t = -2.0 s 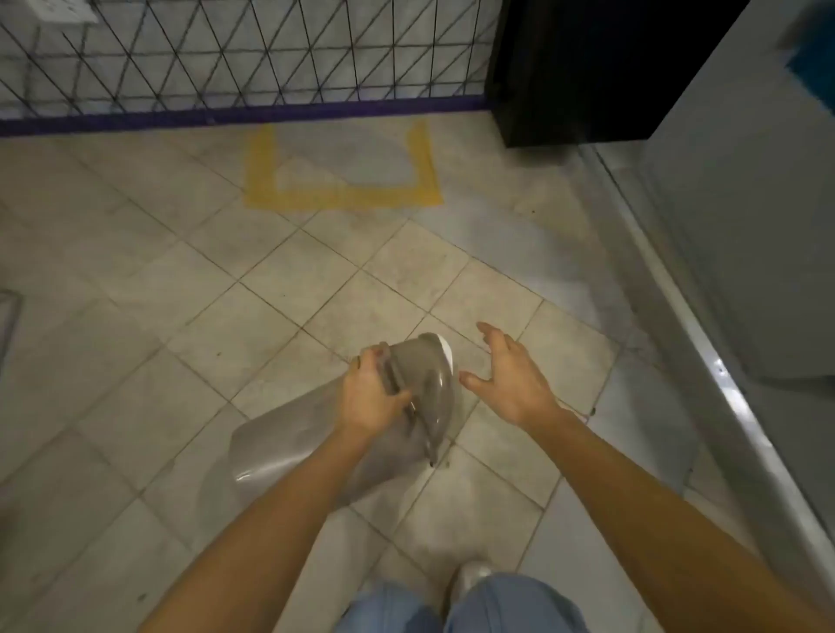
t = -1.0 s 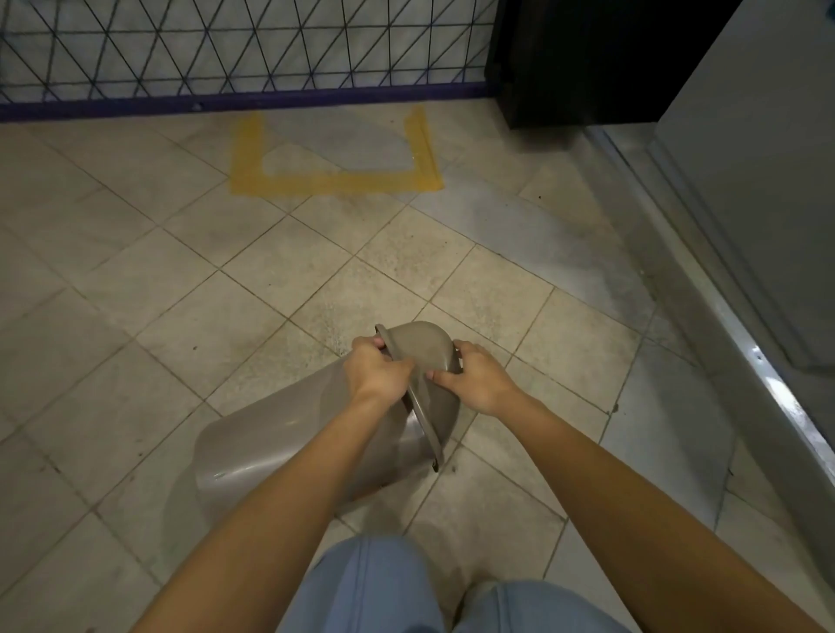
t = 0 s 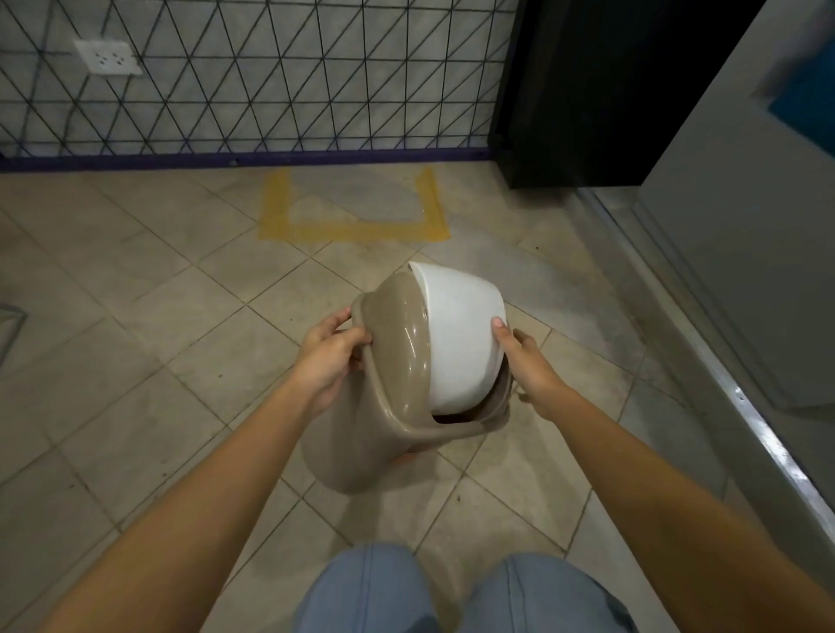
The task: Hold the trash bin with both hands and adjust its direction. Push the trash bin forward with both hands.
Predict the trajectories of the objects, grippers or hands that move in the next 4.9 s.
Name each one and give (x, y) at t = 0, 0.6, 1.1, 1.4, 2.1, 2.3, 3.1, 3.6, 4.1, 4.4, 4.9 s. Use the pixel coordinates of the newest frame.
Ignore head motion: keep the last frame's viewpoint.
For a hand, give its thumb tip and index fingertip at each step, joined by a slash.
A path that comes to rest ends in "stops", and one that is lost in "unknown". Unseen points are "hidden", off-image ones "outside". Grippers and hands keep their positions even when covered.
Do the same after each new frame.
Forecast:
beige trash bin with white swing lid: (411, 372) (405, 366) (407, 376) (403, 380) (401, 381) (401, 371) (406, 307) (407, 267) (390, 240) (386, 233) (383, 216)
left hand: (367, 338)/(360, 311) (328, 354)/(328, 320) (331, 367)/(321, 336) (329, 367)/(318, 339) (380, 455)/(324, 335) (377, 442)/(320, 326) (377, 364)/(335, 272) (379, 319)/(339, 239) (365, 281)/(327, 238) (361, 275)/(326, 238) (357, 255)/(324, 222)
right hand: (494, 314)/(511, 328) (477, 317)/(464, 346) (470, 334)/(474, 348) (466, 343)/(473, 349) (435, 456)/(476, 330) (432, 445)/(476, 322) (428, 371)/(471, 266) (428, 322)/(463, 230) (412, 285)/(443, 231) (409, 266)/(442, 239) (401, 248)/(436, 216)

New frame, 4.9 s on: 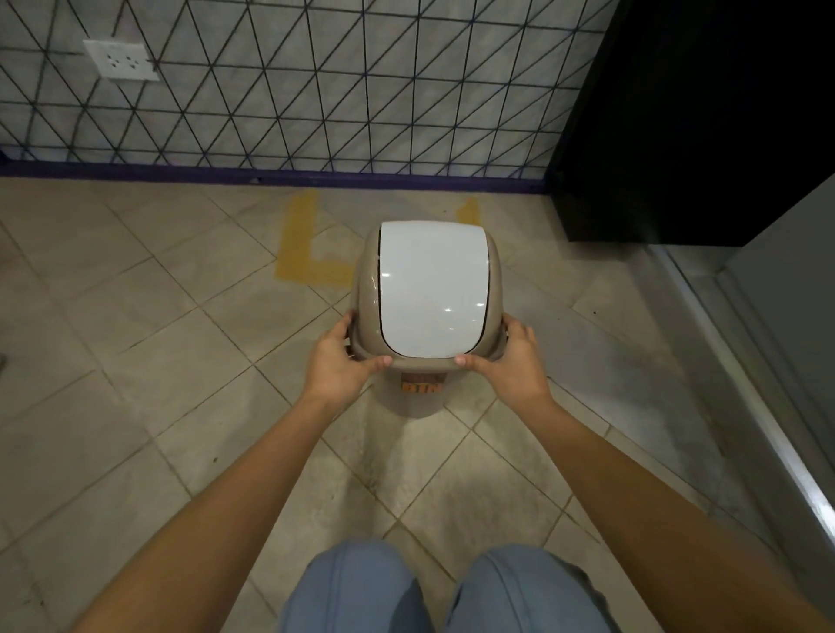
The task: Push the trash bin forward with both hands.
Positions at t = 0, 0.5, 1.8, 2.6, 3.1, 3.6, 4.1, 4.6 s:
beige trash bin with white swing lid: (428, 309) (427, 285) (406, 218) (399, 194) (399, 176) (399, 153) (394, 134) (392, 124)
left hand: (391, 361)/(353, 308) (392, 330)/(357, 284) (377, 261)/(347, 225) (374, 231)/(339, 193) (373, 212)/(347, 165) (383, 190)/(350, 119) (375, 171)/(346, 101) (370, 155)/(344, 96)
right hand: (450, 359)/(495, 310) (444, 332)/(491, 268) (423, 257)/(457, 209) (413, 232)/(448, 184) (413, 214)/(445, 158) (413, 192)/(450, 127) (410, 174)/(438, 107) (408, 160)/(434, 97)

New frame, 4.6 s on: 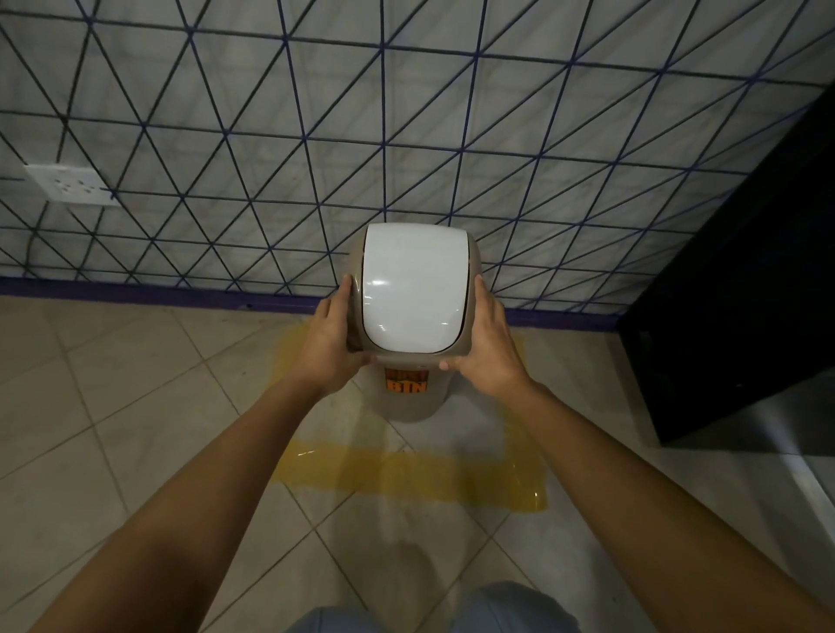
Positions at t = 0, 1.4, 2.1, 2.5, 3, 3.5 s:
beige trash bin with white swing lid: (414, 312) (419, 282) stops
left hand: (377, 358)/(345, 271) (392, 322)/(358, 274) (386, 322)/(347, 267) (392, 321)/(351, 255) (392, 322)/(359, 248) (389, 321)/(360, 253)
right hand: (435, 365)/(480, 273) (440, 330)/(481, 271) (431, 329)/(477, 260) (429, 324)/(477, 245) (435, 323)/(472, 240) (433, 322)/(472, 239)

